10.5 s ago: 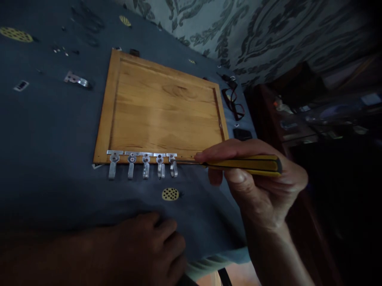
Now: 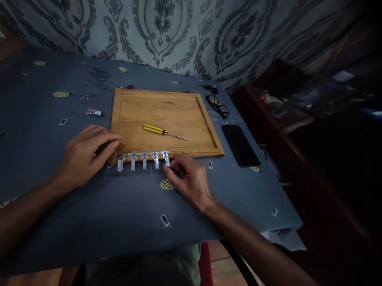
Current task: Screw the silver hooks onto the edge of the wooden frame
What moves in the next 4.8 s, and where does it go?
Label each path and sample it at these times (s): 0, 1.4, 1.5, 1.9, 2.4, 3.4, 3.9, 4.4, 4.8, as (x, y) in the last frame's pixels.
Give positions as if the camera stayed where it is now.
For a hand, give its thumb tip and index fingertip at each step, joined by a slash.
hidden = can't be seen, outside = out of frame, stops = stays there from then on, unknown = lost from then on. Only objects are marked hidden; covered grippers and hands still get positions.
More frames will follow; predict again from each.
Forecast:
silver metal hook: (94, 112) (94, 112) (94, 112) (94, 112) (94, 112) (95, 117) (93, 116) (126, 151) (181, 210)
left hand: (117, 140)/(122, 140) (113, 141)/(120, 142) (113, 142)/(119, 142) (114, 142)/(120, 142) (105, 133)/(112, 134) (86, 117)/(91, 119) (83, 112)/(85, 111) unknown
right hand: (166, 166)/(170, 170) (154, 172)/(169, 150) (154, 171)/(170, 146) (156, 169)/(169, 145) (160, 170)/(170, 150) (108, 216)/(124, 216) (107, 219)/(125, 211) (135, 204)/(136, 196) (178, 212)/(173, 200)

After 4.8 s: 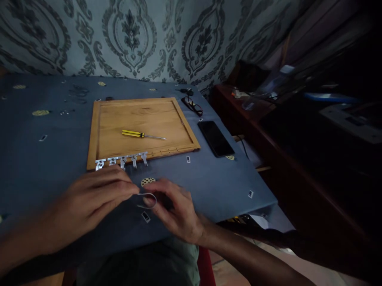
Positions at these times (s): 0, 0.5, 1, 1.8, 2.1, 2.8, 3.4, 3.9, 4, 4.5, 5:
silver metal hook: (148, 198) (152, 193) (151, 191) (155, 183) (159, 158) (152, 154) stops
left hand: (126, 189)/(139, 194) (141, 182)/(145, 177) (143, 188)/(146, 179) (132, 184)/(138, 179) (140, 222)/(150, 225) (143, 226)/(152, 231) (145, 216)/(153, 227) (148, 216)/(153, 226) (149, 214)/(152, 224) (128, 167)/(143, 163) (139, 148)/(145, 156)
right hand: (146, 201)/(141, 191) (159, 210)/(153, 205) (155, 208)/(151, 204) (158, 196)/(159, 199) (156, 164)/(161, 170) (147, 157)/(154, 166) (146, 159)/(153, 167) (150, 159)/(154, 168) stops

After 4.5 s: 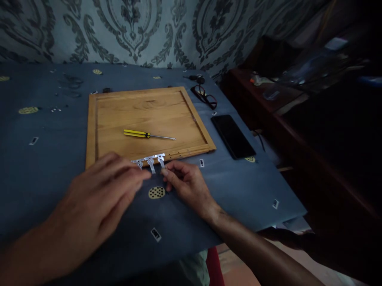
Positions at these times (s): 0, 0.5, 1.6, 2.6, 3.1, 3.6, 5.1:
left hand: (132, 187)/(151, 179) (144, 155)/(151, 162) (147, 154)/(153, 160) (162, 174)/(155, 161) (161, 168)/(155, 160) (159, 169)/(156, 158) (161, 168)/(154, 160)
right hand: (157, 169)/(163, 177) (158, 169)/(163, 176) (157, 170)/(163, 177) (161, 167)/(162, 177) (165, 165)/(164, 181) (166, 170)/(164, 183) (163, 165)/(164, 179)

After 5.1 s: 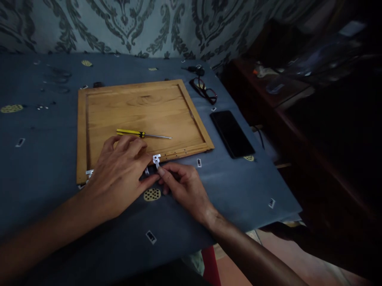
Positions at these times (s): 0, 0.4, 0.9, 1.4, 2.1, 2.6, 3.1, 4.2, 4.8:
silver metal hook: (157, 161) (157, 162) (157, 162) (174, 158) (167, 159) (167, 158) (166, 159) (159, 162) (156, 162)
left hand: (156, 170)/(149, 161) (155, 172)/(150, 162) (155, 173)/(153, 158) (154, 170)/(149, 159) (174, 223)/(169, 232) (173, 224)/(169, 231) (173, 222)/(170, 229) (174, 221)/(169, 227) (175, 217)/(170, 225)
right hand: (157, 168)/(159, 182) (157, 168)/(159, 183) (156, 168)/(159, 184) (174, 163)/(171, 172) (167, 164)/(167, 175) (168, 165)/(166, 176) (167, 164)/(167, 175) (158, 168)/(158, 179) (156, 168)/(157, 180)

